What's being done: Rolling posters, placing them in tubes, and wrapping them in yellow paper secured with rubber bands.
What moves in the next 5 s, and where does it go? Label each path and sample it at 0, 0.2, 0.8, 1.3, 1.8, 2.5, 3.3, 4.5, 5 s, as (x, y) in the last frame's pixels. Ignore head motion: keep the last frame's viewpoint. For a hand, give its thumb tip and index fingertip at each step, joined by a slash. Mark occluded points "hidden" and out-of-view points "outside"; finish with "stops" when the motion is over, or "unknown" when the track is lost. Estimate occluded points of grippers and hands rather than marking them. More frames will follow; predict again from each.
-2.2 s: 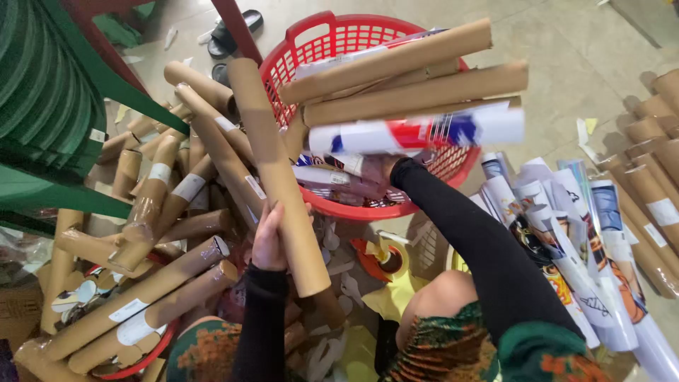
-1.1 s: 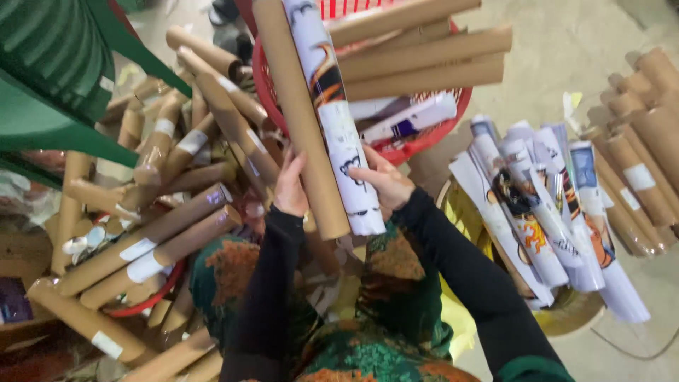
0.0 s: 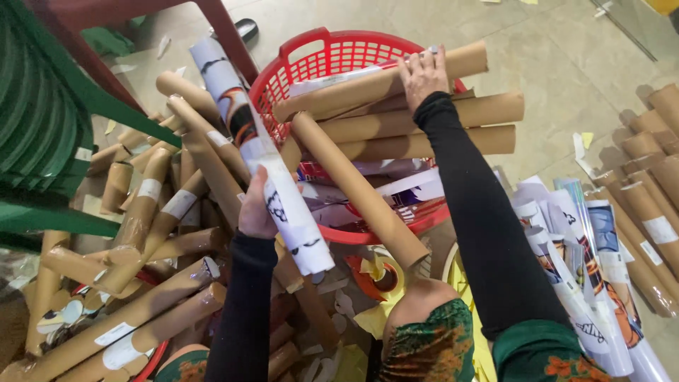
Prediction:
plain cardboard tube: (360, 191) (360, 191) (360, 191) (349, 198) (304, 197) stops
cardboard mailing tube: (382, 82) (373, 107) (276, 271) outside stops
rolled white poster with flame design: (261, 157) (267, 170) (267, 210) (279, 278) (286, 276) (323, 287) (323, 231) (324, 237) (324, 237)
white shipping label: (265, 164) (271, 177) (273, 207) (283, 278) (290, 285) (324, 297) (313, 216) (286, 286) (302, 318)
left hand: (259, 168)/(287, 172) (266, 184)/(282, 173) (270, 222)/(286, 205) (291, 296)/(276, 262) (312, 306)/(266, 257) (340, 295)/(309, 255) (333, 235)/(328, 203) (270, 284)/(200, 259) (296, 328)/(292, 322)
right hand: (407, 75)/(406, 60) (407, 130)/(418, 100) (325, 249)/(319, 229) (349, 257)/(368, 242) (295, 298)/(295, 282) (338, 310)/(322, 300) (353, 218)/(347, 214) (325, 292)/(324, 292) (309, 322)/(311, 318)

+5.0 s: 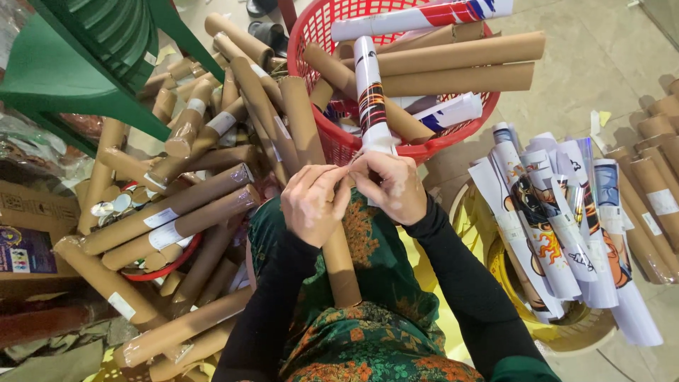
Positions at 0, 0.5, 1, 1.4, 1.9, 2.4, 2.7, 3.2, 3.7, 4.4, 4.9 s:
cardboard mailing tube: (316, 170) (316, 170) (316, 170) (305, 210) (320, 201) (299, 180) (297, 166) (305, 173) (315, 173) (322, 230) (322, 230)
rolled white poster with flame design: (373, 115) (373, 115) (373, 115) (373, 115) (373, 115) (373, 115) (373, 115) (373, 115) (373, 115) (340, 117) (356, 116)
white shipping label: (350, 170) (311, 163) (327, 203) (328, 193) (349, 177) (332, 188) (330, 188) (321, 207) (316, 210) hidden hidden
white label backing paper: hidden (421, 131) (361, 130) hidden hidden hidden hidden hidden hidden hidden hidden
left hand: (345, 177)/(342, 170) (273, 178)/(278, 180) (301, 201)/(310, 190) (355, 250)/(323, 217) (325, 190)/(318, 195) (297, 195)/(305, 175) (304, 201)/(299, 177) (301, 204)/(334, 193) (312, 191)/(314, 180) (327, 116)/(350, 110) (362, 124)/(360, 102)
right hand: (355, 175)/(357, 171) (452, 135)/(457, 130) (339, 195)/(335, 181) (340, 191)/(339, 176) (361, 174)/(363, 159) (344, 183)/(345, 163) (341, 184)/(343, 165) (336, 204)/(338, 159) (327, 191)/(332, 175) (394, 210)/(385, 172) (403, 163)/(402, 143)

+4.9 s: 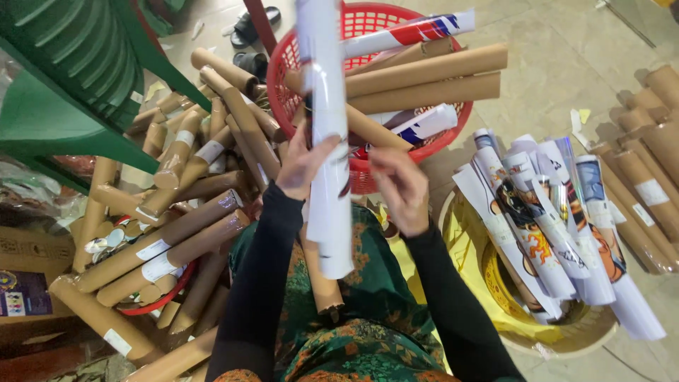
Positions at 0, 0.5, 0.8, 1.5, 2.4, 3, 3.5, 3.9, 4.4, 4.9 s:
rolled white poster with flame design: (327, 133) (362, 194) (319, 181) (278, 132) (278, 125) (279, 126) (306, 122) (378, 108) (453, 181) (489, 215)
left hand: (335, 139)/(333, 119) (367, 220)/(366, 188) (319, 186)/(335, 184) (274, 113)/(277, 109) (304, 131)/(298, 120) (263, 112)/(290, 108) (297, 123)/(317, 112) (374, 124)/(396, 112) (508, 235)/(504, 220) (498, 255)/(489, 239)
right hand: (377, 173)/(374, 154) (433, 127)/(439, 120) (558, 115)/(563, 115) (390, 233)/(381, 219) (369, 251)/(361, 224) (363, 253)/(371, 222) (372, 262)/(371, 231) (407, 267)/(409, 246) (508, 244)/(482, 226) (482, 268)/(491, 266)

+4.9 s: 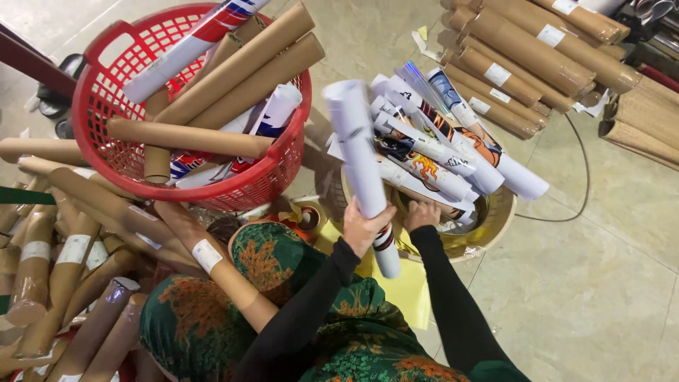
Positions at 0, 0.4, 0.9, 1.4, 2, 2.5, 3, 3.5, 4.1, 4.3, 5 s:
cardboard mailing tube: (216, 265) (216, 265) (216, 265) (216, 265) (216, 265) (216, 265) (216, 265) (216, 265) (216, 265) (232, 257) (188, 268)
rolled white poster with flame design: (366, 180) (318, 168) (104, 252) (38, 293) (110, 244) (108, 233) (69, 263) (61, 295) (20, 320) (31, 315) (93, 269)
white shipping label: (207, 255) (207, 255) (207, 255) (207, 255) (207, 255) (207, 255) (207, 255) (207, 255) (207, 255) (213, 247) (178, 282)
round gold tin of rubber bands: (433, 204) (419, 231) (367, 189) (225, 115) (194, 124) stops
small white paper slip: hidden hidden hidden hidden (261, 125) (150, 211) (86, 271) (75, 264) hidden hidden hidden
left hand: (392, 210)/(380, 199) (356, 198)/(350, 190) (167, 263)/(161, 229) (118, 299)/(115, 272) (147, 251)/(156, 239) (152, 234)/(150, 222) (98, 264)/(95, 249) (33, 289)/(74, 261) (1, 331)/(44, 298) (15, 335)/(56, 291) (100, 269)/(118, 253)
right hand: (407, 212)/(412, 207) (403, 253)/(409, 241) (348, 266)/(352, 264) (234, 177)/(227, 169) (264, 131)/(267, 118) (160, 205)/(161, 201) (113, 281)/(95, 268) (95, 250)/(94, 243) (155, 249)/(141, 241) (218, 261)/(205, 221) (155, 269)/(134, 237)

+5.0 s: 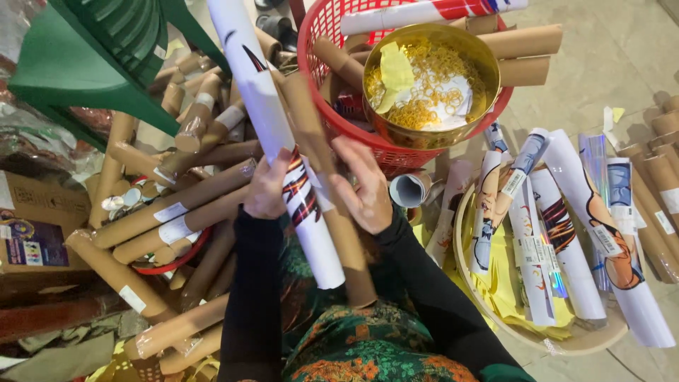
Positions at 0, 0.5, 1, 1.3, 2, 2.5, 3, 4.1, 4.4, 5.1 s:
cardboard mailing tube: (330, 191) (371, 268) stops
rolled white poster with flame design: (280, 146) (351, 125) (420, 141) (471, 177) (479, 224) (485, 229) (525, 193) (411, 91) (317, 67) (478, 139)
round gold tin of rubber bands: (431, 83) (429, 81) (542, 156) (561, 199) (552, 202) stops
large yellow paper sheet: hidden hidden hidden hidden (484, 297) (480, 283) (557, 226) (478, 130) (420, 89) outside
left hand: (286, 150)/(299, 146) (371, 131)/(362, 126) (436, 158)/(429, 148) (486, 202)/(476, 186) (498, 240)/(484, 224) (502, 248)/(489, 231) (525, 234)/(532, 212) (445, 107)/(451, 49) (349, 52)/(332, 20) (499, 148)/(504, 121)
right hand: (331, 179)/(337, 144) (394, 139)/(401, 113) (488, 204)/(492, 199) (511, 221)/(516, 211) (484, 261)/(492, 258) (506, 263)/(503, 269) (634, 243)/(646, 243) (488, 153)/(510, 112) (521, 177)/(523, 171) outside

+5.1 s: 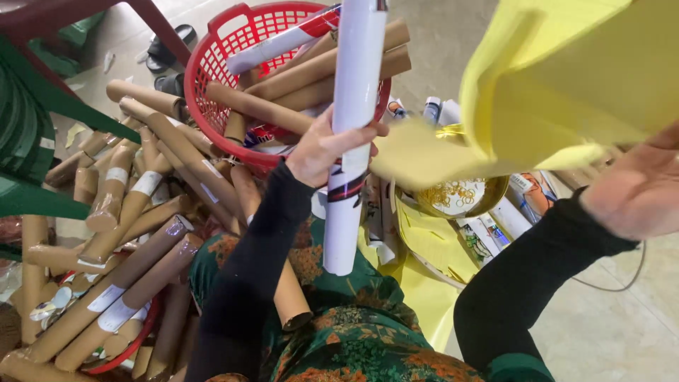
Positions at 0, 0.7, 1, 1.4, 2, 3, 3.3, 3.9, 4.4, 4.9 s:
rolled white poster with flame design: (353, 133) (336, 188) (303, 217) (262, 232) (259, 235) (348, 147) (367, 137) (328, 136) (309, 196) (291, 211)
large yellow paper sheet: (541, 90) (341, 155) (305, 200) (278, 230) (310, 227) (305, 232) (318, 226) (296, 232) (311, 206) (291, 220)
torn yellow paper piece: hidden hidden hidden hidden hidden hidden hidden (450, 225) (418, 250) (418, 250)
left hand: (369, 135)/(371, 111) (314, 225)/(307, 177) (306, 231)/(297, 196) (275, 244)/(270, 210) (284, 248)/(269, 211) (339, 183)/(339, 143) (361, 167)/(367, 153) (332, 164)/(323, 141) (318, 220)/(298, 181) (305, 229)/(287, 202)
right hand: outside (249, 277)/(235, 284) (265, 331)/(256, 330) (321, 171)/(315, 169) (373, 154)/(384, 158) (376, 161)/(366, 157) (375, 144)/(364, 137) (470, 178)/(475, 178) (402, 169)/(396, 164) (403, 156)/(404, 140)

